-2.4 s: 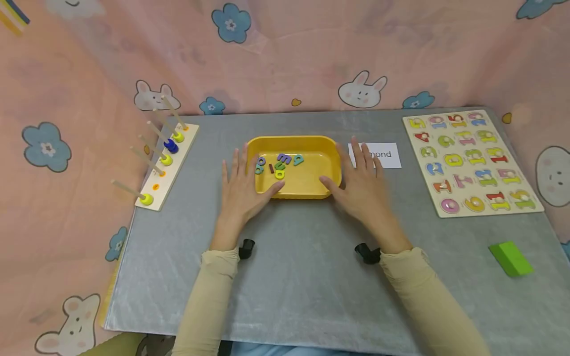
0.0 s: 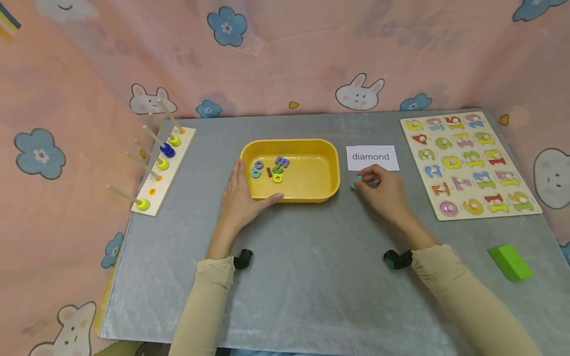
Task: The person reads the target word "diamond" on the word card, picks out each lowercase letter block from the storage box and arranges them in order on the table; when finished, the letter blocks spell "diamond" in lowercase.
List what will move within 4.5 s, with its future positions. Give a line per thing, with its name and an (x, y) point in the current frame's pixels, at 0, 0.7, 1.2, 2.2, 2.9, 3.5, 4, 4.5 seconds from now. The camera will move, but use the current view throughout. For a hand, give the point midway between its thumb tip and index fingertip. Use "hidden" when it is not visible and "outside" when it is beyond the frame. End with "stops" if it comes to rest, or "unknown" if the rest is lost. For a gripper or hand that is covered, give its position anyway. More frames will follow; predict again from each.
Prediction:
teal letter d block: (355, 182) (344, 189) stops
red letter i block: (269, 172) (269, 172) (269, 172) (269, 172) (283, 169) (344, 158) (356, 187) (355, 191)
right hand: (363, 177) (353, 187) (354, 171) (274, 176) (288, 170) (349, 159) (362, 189) (359, 192)

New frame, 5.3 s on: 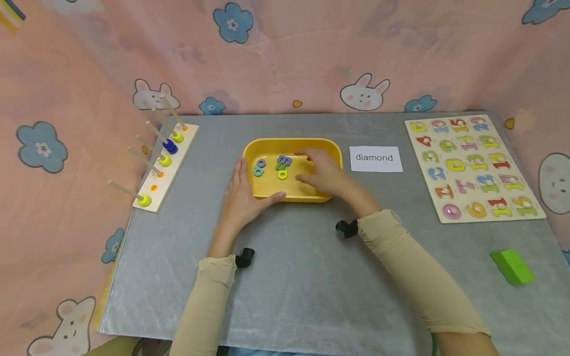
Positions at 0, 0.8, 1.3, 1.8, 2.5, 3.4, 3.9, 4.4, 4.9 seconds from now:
yellow letter a block: (282, 174) (286, 179) (290, 179) (328, 168) (368, 191) stops
right hand: (304, 167) (292, 181) (297, 182) (334, 171) (374, 193) (357, 174) (311, 171) (292, 168) (296, 169)

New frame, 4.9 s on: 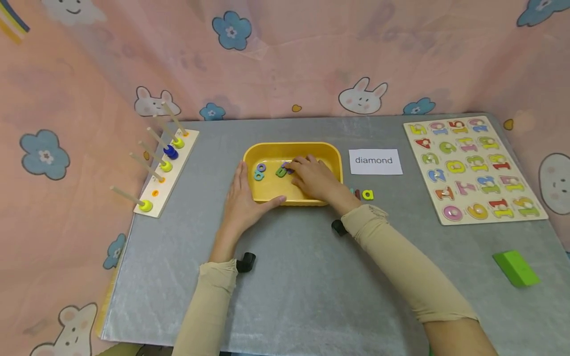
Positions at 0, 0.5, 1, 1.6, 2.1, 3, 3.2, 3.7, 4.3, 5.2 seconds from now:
purple letter m block: (288, 166) (301, 179) (318, 164) (382, 173) (384, 193) hidden hidden (383, 195) stops
purple letter o block: (261, 168) (261, 168) (261, 168) (261, 168) (261, 168) (261, 168) (261, 168) (261, 168) (260, 169) (275, 172)
right hand: (296, 173) (305, 181) (323, 167) (384, 173) (387, 192) (343, 171) (321, 171) (282, 174) (272, 177) (284, 177)

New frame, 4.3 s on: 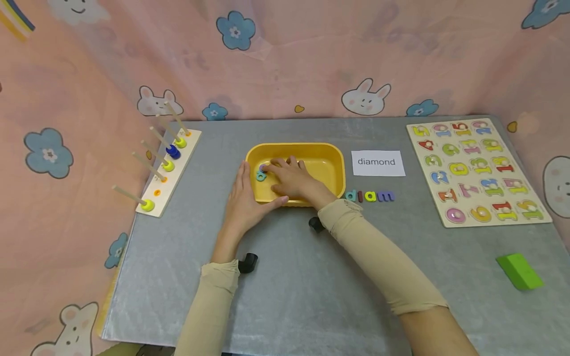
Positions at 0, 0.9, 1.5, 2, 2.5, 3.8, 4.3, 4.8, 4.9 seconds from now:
purple letter o block: (263, 169) (277, 173) (326, 170) (390, 182) (403, 195) stops
green letter n block: (285, 173) (285, 173) (285, 173) (285, 173) (285, 173) (285, 173) (285, 173) (295, 179) (297, 179)
right hand: (274, 178) (286, 178) (333, 171) (393, 185) (406, 195) (314, 168) (287, 177) (299, 182) (302, 182)

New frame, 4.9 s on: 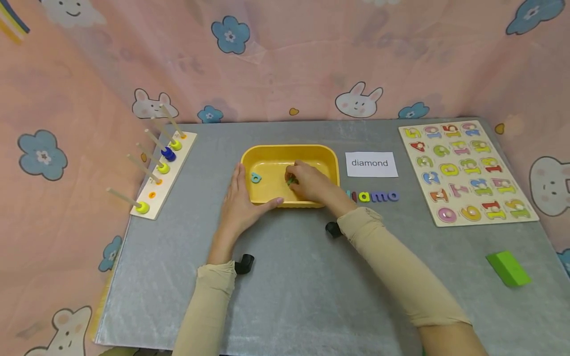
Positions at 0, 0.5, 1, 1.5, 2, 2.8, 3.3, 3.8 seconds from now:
green letter n block: (292, 180) (317, 176) (392, 175) (404, 195) stops
right hand: (297, 184) (320, 179) (392, 178) (409, 193) (403, 186) (302, 172) (274, 182) (267, 183)

